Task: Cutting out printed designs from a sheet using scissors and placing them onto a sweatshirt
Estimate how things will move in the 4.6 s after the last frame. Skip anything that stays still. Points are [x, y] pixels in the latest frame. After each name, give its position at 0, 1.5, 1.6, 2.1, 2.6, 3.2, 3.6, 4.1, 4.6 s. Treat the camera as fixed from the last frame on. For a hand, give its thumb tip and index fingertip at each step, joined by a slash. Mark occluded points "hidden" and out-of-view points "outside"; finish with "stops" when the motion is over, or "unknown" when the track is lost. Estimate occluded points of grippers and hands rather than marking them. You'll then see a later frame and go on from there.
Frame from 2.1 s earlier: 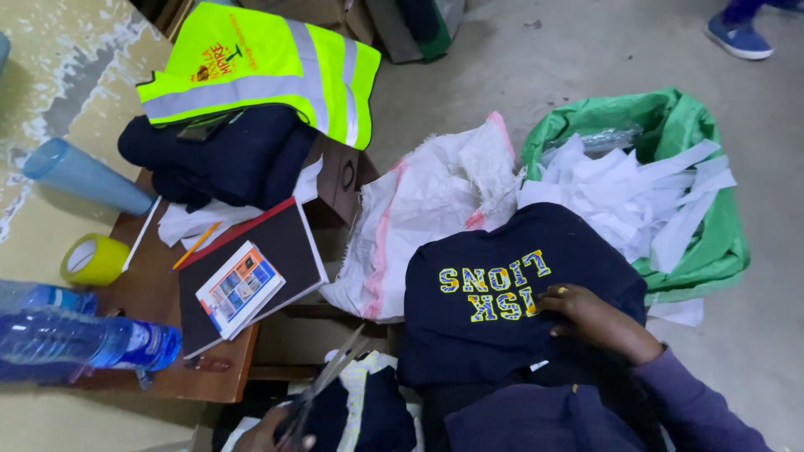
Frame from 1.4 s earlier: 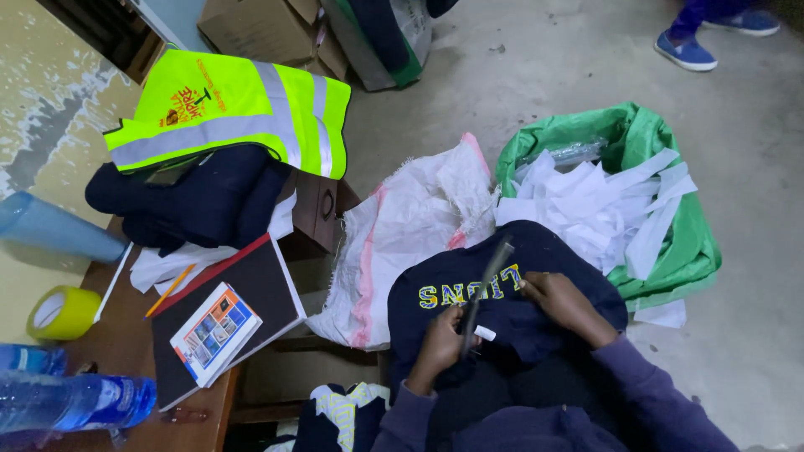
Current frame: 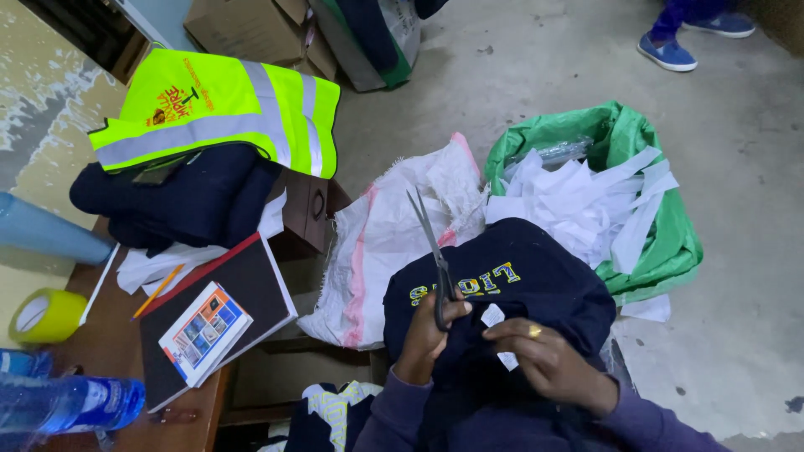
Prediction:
black-handled scissors: [438, 257] [504, 300] [505, 301] [460, 295] [403, 240] [456, 274] [445, 260] [376, 250] [358, 253]
navy embroidered sweatshirt: [500, 289] [494, 291] [495, 291] [512, 279] [506, 285] [480, 298] [502, 288] [529, 299] [506, 304]
left hand: [471, 310]/[462, 301] [526, 358]/[516, 344] [524, 353]/[515, 340] [486, 311]/[475, 305] [410, 262]/[405, 266] [480, 302]/[471, 286] [439, 294]/[429, 280] [426, 276]/[421, 254] [409, 275]/[404, 248]
right hand: [513, 340]/[493, 333] [516, 343]/[511, 342] [525, 355]/[521, 354] [494, 347]/[493, 346] [541, 332]/[540, 324] [547, 239]/[540, 241] [629, 248]/[644, 268] [615, 264]/[627, 267] [538, 252]/[536, 250]

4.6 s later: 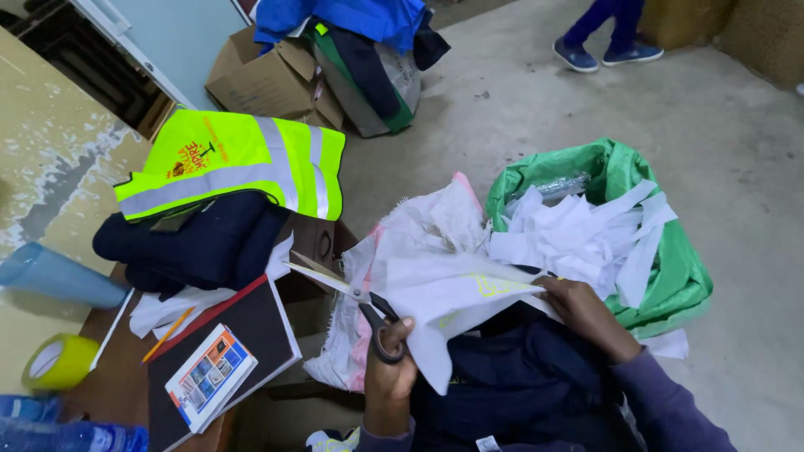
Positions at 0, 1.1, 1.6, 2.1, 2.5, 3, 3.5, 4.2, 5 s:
black-handled scissors: [359, 298] [463, 307] [389, 291] [423, 280] [415, 283] [412, 283] [434, 307] [466, 281] [360, 297]
navy embroidered sweatshirt: [509, 345] [508, 333] [501, 337] [499, 330] [494, 322] [502, 327] [496, 323] [499, 325] [507, 319]
left hand: [409, 318]/[405, 291] [483, 314]/[479, 314] [434, 319]/[428, 310] [464, 306]/[455, 302] [455, 322]/[455, 305] [450, 308]/[442, 306] [459, 321]/[456, 318] [457, 312]/[451, 308] [393, 315]/[382, 324]
right hand: [538, 291]/[537, 289] [521, 343]/[522, 349] [554, 284]/[549, 283] [561, 314]/[555, 312] [517, 276]/[529, 270] [535, 285]/[532, 268] [533, 316]/[529, 299] [539, 324]/[546, 329] [562, 316]/[561, 322]

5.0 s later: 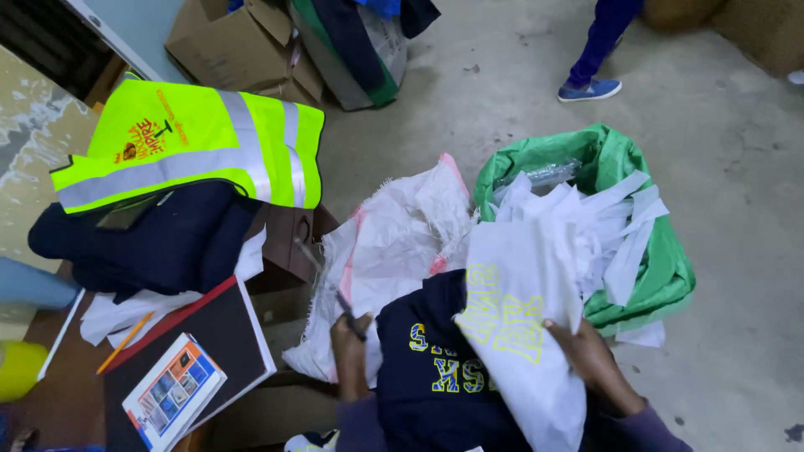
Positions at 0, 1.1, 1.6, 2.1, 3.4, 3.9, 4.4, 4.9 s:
black-handled scissors: [337, 295] [536, 298] [491, 297] [437, 284] [434, 336] [385, 347] [462, 390] [473, 411]
navy embroidered sweatshirt: [490, 320] [479, 306] [498, 314] [502, 315] [496, 313] [493, 321] [484, 311] [482, 301]
white backing offcut: hidden [556, 344] [597, 366] [568, 277] hidden hidden hidden hidden
left hand: [371, 314]/[360, 324] [525, 333]/[517, 323] [523, 325]/[519, 316] [471, 311]/[463, 303] [463, 366]/[472, 364] [438, 367]/[431, 359] [463, 424]/[469, 427] outside
right hand: [546, 320]/[545, 324] [547, 323]/[552, 323] [600, 328]/[587, 307] [563, 253]/[559, 240] [511, 361]/[497, 342] [526, 404]/[485, 385] [525, 332]/[545, 344] [531, 310]/[506, 296]

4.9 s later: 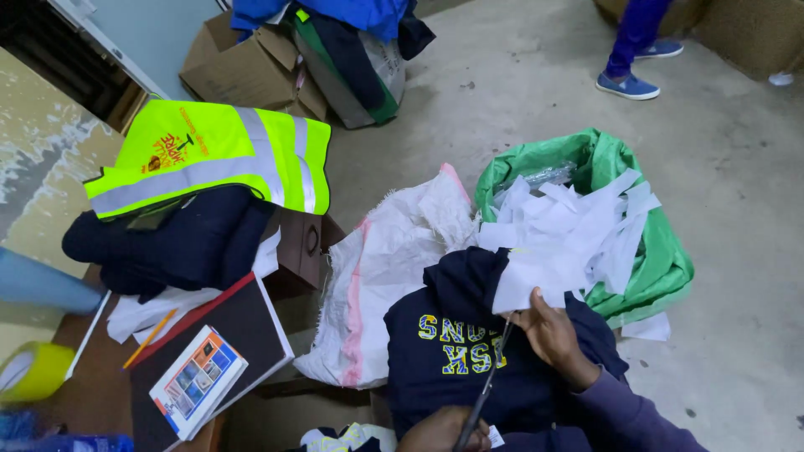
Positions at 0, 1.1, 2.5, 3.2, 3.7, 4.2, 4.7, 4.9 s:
black-handled scissors: [486, 389] [491, 365] [489, 360] [430, 287] [464, 272] [440, 306] [418, 265] [437, 250]
navy embroidered sweatshirt: [490, 282] [490, 280] [487, 279] [495, 290] [512, 298] [503, 303] [499, 310] [504, 303]
white backing offcut: hidden hidden [522, 312] [524, 326] [576, 229] hidden hidden hidden
left hand: [483, 443]/[486, 441] [502, 409]/[510, 409] [491, 410]/[482, 411] [456, 309]/[454, 308] [480, 300]/[475, 291] [476, 313]/[475, 298] [446, 272]/[437, 271] [461, 264]/[460, 260]
right hand: [536, 288]/[513, 278] [530, 314]/[508, 300] [518, 347]/[506, 345] [523, 355]/[508, 344] [599, 221]/[591, 220] [544, 301]/[535, 309] [509, 354]/[500, 333] [516, 343]/[511, 325]

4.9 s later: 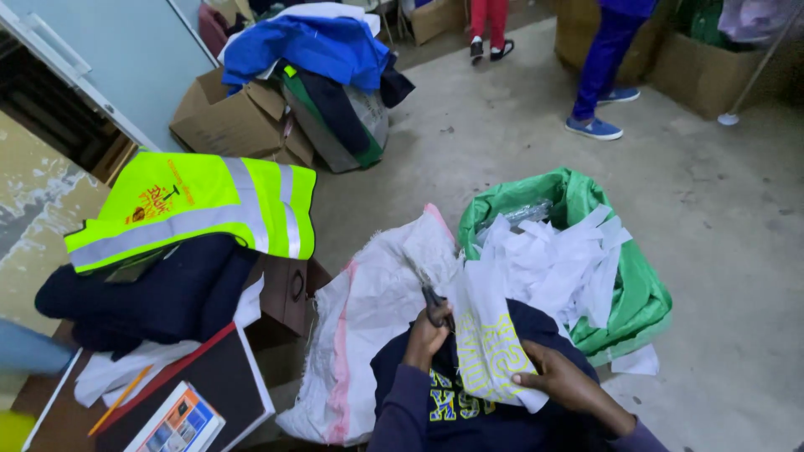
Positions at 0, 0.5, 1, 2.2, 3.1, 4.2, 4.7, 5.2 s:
black-handled scissors: [427, 289] [372, 339] [375, 379] [432, 378] [477, 389] [467, 376] [446, 350] [400, 318]
navy embroidered sweatshirt: [496, 339] [464, 315] [475, 331] [478, 329] [464, 323] [471, 323] [478, 321] [467, 318]
white backing offcut: hidden hidden hidden [454, 353] [506, 326] [494, 354] [489, 362] [559, 287]
left hand: [452, 302]/[450, 298] [415, 333]/[415, 335] [426, 397]/[413, 379] [460, 405]/[455, 397] [475, 442]/[466, 438] [487, 426]/[495, 426] [465, 387]/[472, 383] [422, 338]/[415, 336]
right hand: [510, 380]/[504, 361] [513, 309]/[511, 314] [520, 283]/[526, 290] [468, 369]/[469, 372] [502, 351]/[502, 334] [490, 390]/[489, 374] [490, 391]/[483, 386] [549, 300]/[544, 299]

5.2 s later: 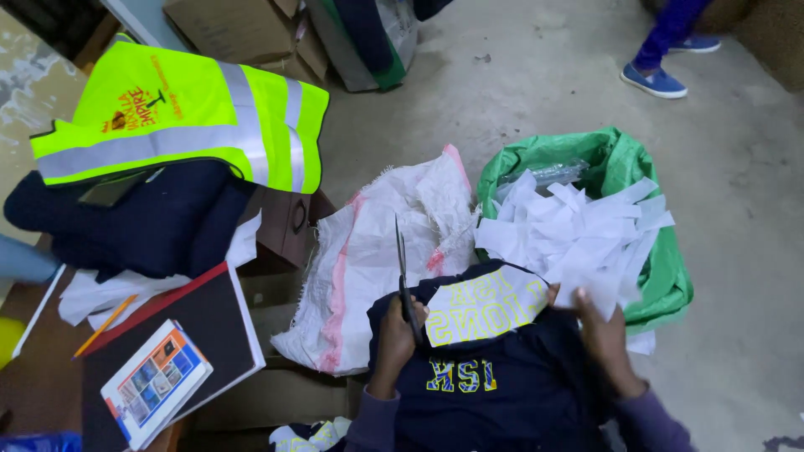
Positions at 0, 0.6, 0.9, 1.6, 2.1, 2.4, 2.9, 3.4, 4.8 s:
black-handled scissors: [403, 282] [353, 263] [320, 241] [290, 426] outside [306, 439] [409, 338] [423, 325] [422, 330]
navy embroidered sweatshirt: [484, 308] [462, 281] [438, 271] [470, 330] outside outside stops
navy embroidered sweatshirt: [477, 374] [477, 374] [477, 374] [477, 374] [477, 374] [466, 341] [462, 347] [475, 332] [471, 351]
left hand: [425, 308]/[417, 303] [402, 274]/[399, 270] [394, 262]/[385, 239] [429, 326]/[436, 307] outside outside [449, 365]/[432, 356] [450, 362]/[421, 349] [443, 347]/[430, 339]
right hand: [576, 292]/[568, 287] [489, 314]/[489, 252] [461, 274]/[464, 236] [493, 303]/[497, 287] [497, 390]/[477, 351] [464, 400]/[457, 376] [476, 300]/[480, 315] [493, 361]/[498, 354] [464, 358]/[446, 321]

